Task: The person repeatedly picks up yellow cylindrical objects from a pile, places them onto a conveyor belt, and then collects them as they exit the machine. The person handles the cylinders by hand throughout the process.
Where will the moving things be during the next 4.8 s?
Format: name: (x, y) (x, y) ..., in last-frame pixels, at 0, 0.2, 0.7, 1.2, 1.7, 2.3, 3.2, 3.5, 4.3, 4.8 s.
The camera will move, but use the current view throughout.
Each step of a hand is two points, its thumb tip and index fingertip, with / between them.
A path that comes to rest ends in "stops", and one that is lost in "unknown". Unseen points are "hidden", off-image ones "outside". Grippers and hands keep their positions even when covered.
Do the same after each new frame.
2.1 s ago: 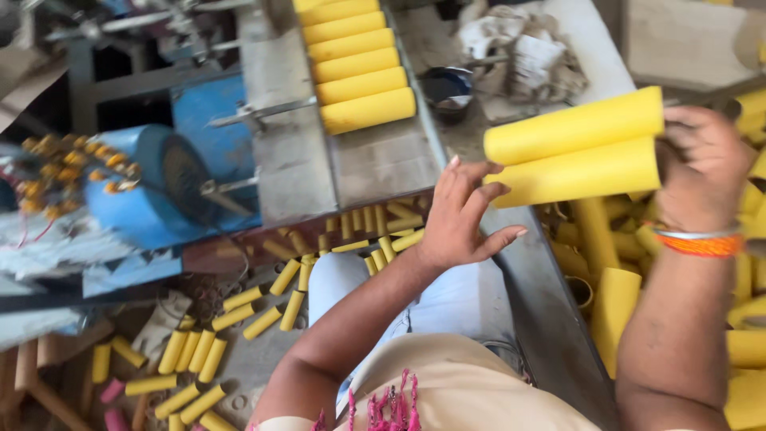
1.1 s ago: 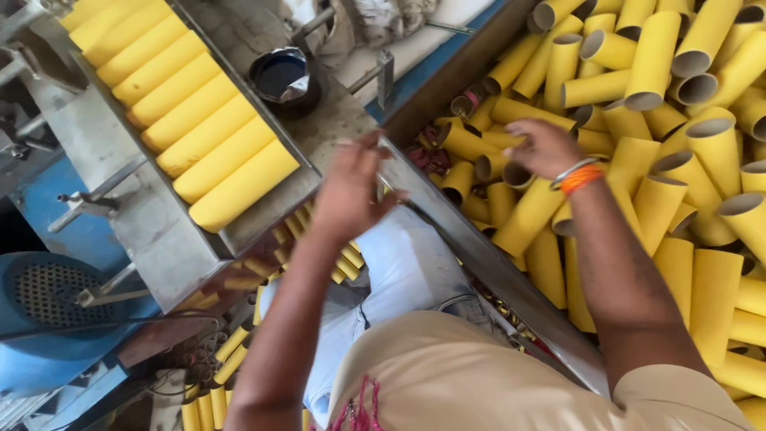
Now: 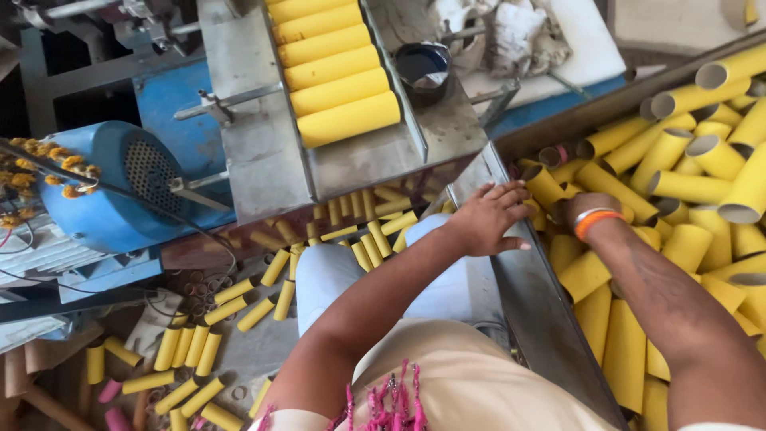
pair of yellow cardboard tubes: (553, 192) (605, 171) (401, 119) (356, 137) (313, 42) stops
pair of yellow cardboard tubes: hidden hidden hidden hidden hidden (514, 188) (433, 122) (356, 134) (333, 105) (333, 105)
left hand: (527, 248)/(532, 210) (513, 230)/(511, 187) (420, 170)/(395, 110) (356, 180)/(339, 134) (444, 207)/(441, 160) (451, 228)/(449, 190) (373, 207)/(356, 182) (374, 176)/(354, 129) (442, 218)/(437, 175) (453, 236)/(447, 196)
right hand: (571, 214)/(571, 211) (619, 155)/(620, 155) (437, 75)/(433, 85) (536, 103)/(544, 100) (545, 205)/(553, 169) (472, 194)/(470, 192) (493, 102)/(497, 70) (388, 111)/(386, 93) (544, 256)/(543, 236) (525, 257)/(536, 247)

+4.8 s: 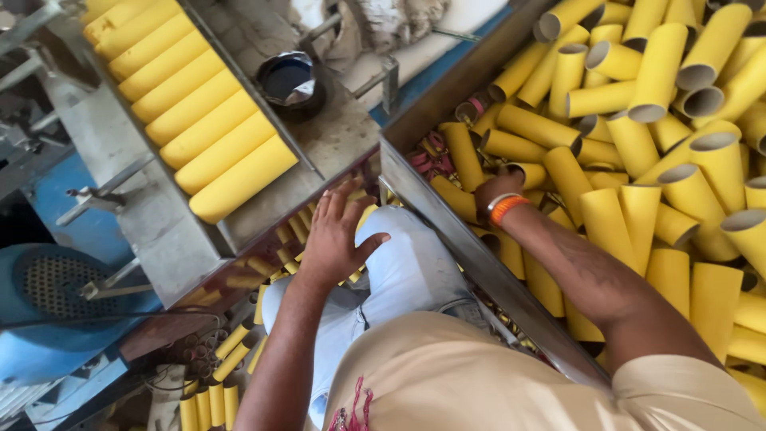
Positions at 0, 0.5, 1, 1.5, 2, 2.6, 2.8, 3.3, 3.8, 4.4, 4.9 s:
pair of yellow cardboard tubes: (469, 192) (532, 132) (435, 111) (259, 170) (258, 170) (212, 152) stops
pair of yellow cardboard tubes: hidden hidden hidden hidden hidden (456, 145) (445, 148) (475, 147) (429, 106) (256, 163) (238, 175)
left hand: (389, 237)/(369, 199) (383, 246)/(363, 208) (333, 244)/(305, 205) (265, 223)/(213, 188) (277, 207)/(243, 173) (451, 231)/(442, 181) (448, 229)/(444, 184) (457, 218)/(452, 175) (392, 253)/(374, 214) (281, 214)/(246, 184) (256, 218)/(221, 191)
right hand: (481, 215)/(490, 201) (575, 141)/(572, 130) (522, 81)/(517, 67) (315, 120)/(309, 111) (432, 96)/(431, 80) (490, 139)/(506, 116) (473, 116)/(469, 100) (494, 128)/(484, 111) (495, 55)/(506, 33) (288, 116)/(279, 96) (441, 87)/(443, 75)

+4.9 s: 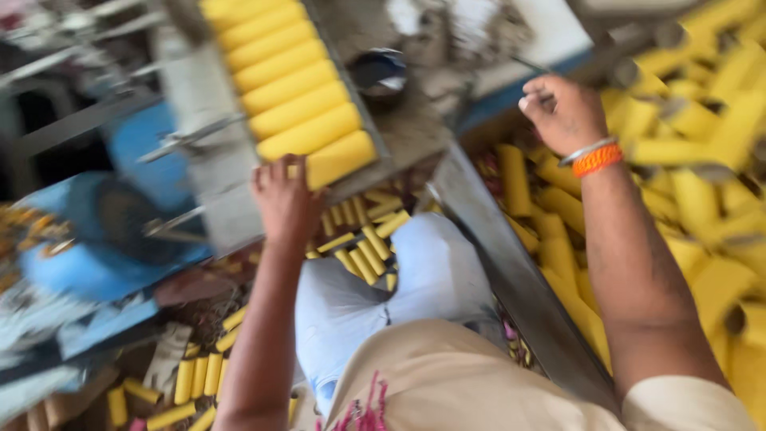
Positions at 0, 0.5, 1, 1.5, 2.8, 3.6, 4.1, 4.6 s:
pair of yellow cardboard tubes: (321, 147) (273, 56) stops
pair of yellow cardboard tubes: hidden hidden hidden (562, 235) (320, 146) (300, 107) stops
left hand: (324, 191)/(303, 158) (498, 247)/(499, 200) (496, 244)/(503, 204) (504, 242)/(513, 202) (304, 179)/(300, 162) (296, 155)/(266, 131) unknown
right hand: (524, 105)/(527, 95) (566, 223)/(544, 205) (571, 240)/(534, 218) (576, 219)/(568, 219) (415, 104)/(410, 92) (528, 174)/(519, 153) (496, 161)/(496, 149) (559, 164)/(550, 155)

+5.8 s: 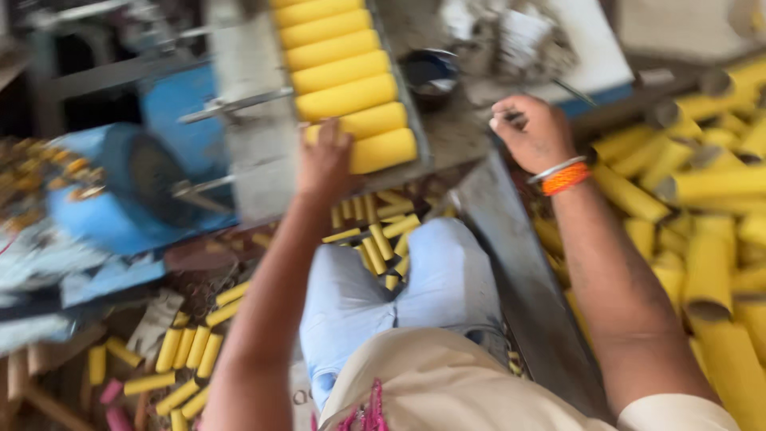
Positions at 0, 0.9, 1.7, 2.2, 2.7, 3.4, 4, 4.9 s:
pair of yellow cardboard tubes: (366, 138) (348, 95) stops
single yellow cardboard tube: hidden (584, 280) (381, 175) (354, 163) (360, 143) (344, 80) stops
pair of yellow cardboard tubes: hidden hidden (600, 222) (592, 246) (625, 161) (492, 151) (380, 130) (347, 114)
left hand: (362, 182)/(345, 137) (582, 314)/(577, 281) (333, 169)/(325, 158) (313, 161)/(307, 157) (323, 152)/(300, 139) (326, 169)/(306, 152) (379, 173)/(357, 124) (506, 243)/(513, 196)
right hand: (496, 122)/(499, 111) (599, 283)/(587, 260) (627, 217)/(625, 200) (602, 248)/(611, 240) (701, 170)/(714, 155) (562, 129)/(578, 108) (406, 114)/(408, 96) (574, 240)/(586, 220)

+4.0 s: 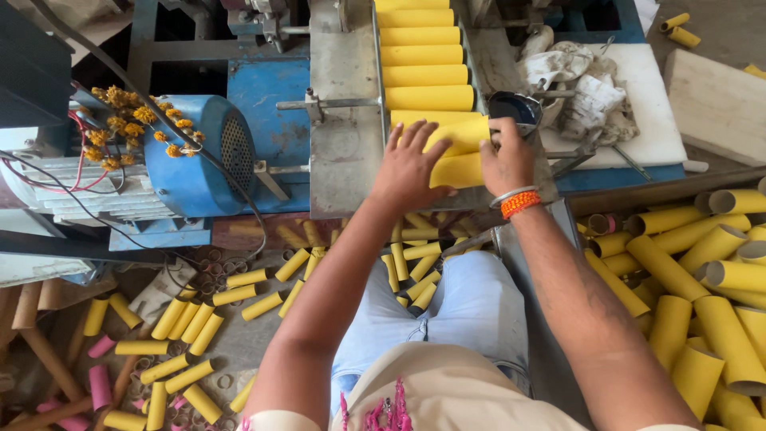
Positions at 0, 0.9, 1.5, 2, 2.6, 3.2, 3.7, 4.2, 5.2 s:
pair of yellow cardboard tubes: (455, 152) (429, 130) stops
pair of yellow cardboard tubes: hidden (577, 284) (574, 273) (651, 267) (522, 160) (424, 159) (410, 55) stops
pair of yellow cardboard tubes: hidden hidden hidden hidden hidden hidden hidden (572, 240) (545, 178)
left hand: (448, 189)/(440, 141) (552, 283)/(567, 241) (567, 310)/(587, 281) (567, 314)/(588, 283) (486, 248)/(480, 219) (413, 197)/(407, 152) (552, 288)/(567, 243) (548, 300)/(568, 266) (495, 231)/(489, 180)
right hand: (483, 143)/(489, 128) (600, 301)/(614, 286) (573, 293)/(616, 293) (665, 264)/(669, 249) (586, 154)/(605, 134) (594, 172)/(607, 157) (570, 275)/(587, 257) (575, 241)/(580, 212) (594, 157)/(586, 147)

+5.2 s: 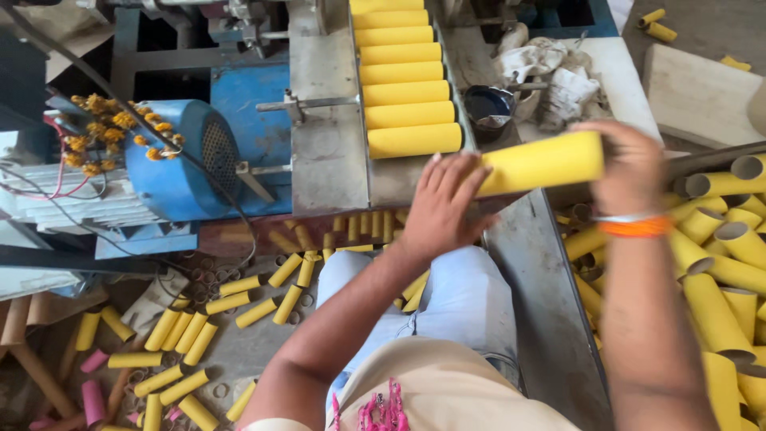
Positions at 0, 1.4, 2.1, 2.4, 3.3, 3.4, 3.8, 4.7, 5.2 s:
pair of yellow cardboard tubes: (536, 164) (409, 98) stops
pair of yellow cardboard tubes: hidden (657, 235) (507, 138) (423, 148) (400, 119) stops
pair of yellow cardboard tubes: hidden hidden hidden hidden (598, 239) (598, 239) (598, 248) (553, 156) (411, 158)
left hand: (490, 219)/(481, 168) (561, 294)/(571, 261) (484, 213)/(484, 158) (412, 186)/(409, 143) (580, 282)/(581, 245) (578, 275)/(574, 240) (583, 258)/(569, 230) (519, 227)/(505, 163) (399, 195)/(392, 153)
right hand: (583, 141)/(574, 131) (662, 257)/(704, 246) (558, 134)/(579, 103) (461, 135)/(464, 121) (565, 231)/(587, 207) (557, 227)/(576, 204) (563, 221)/(570, 216) (605, 151)/(610, 135) (473, 137)/(478, 129)

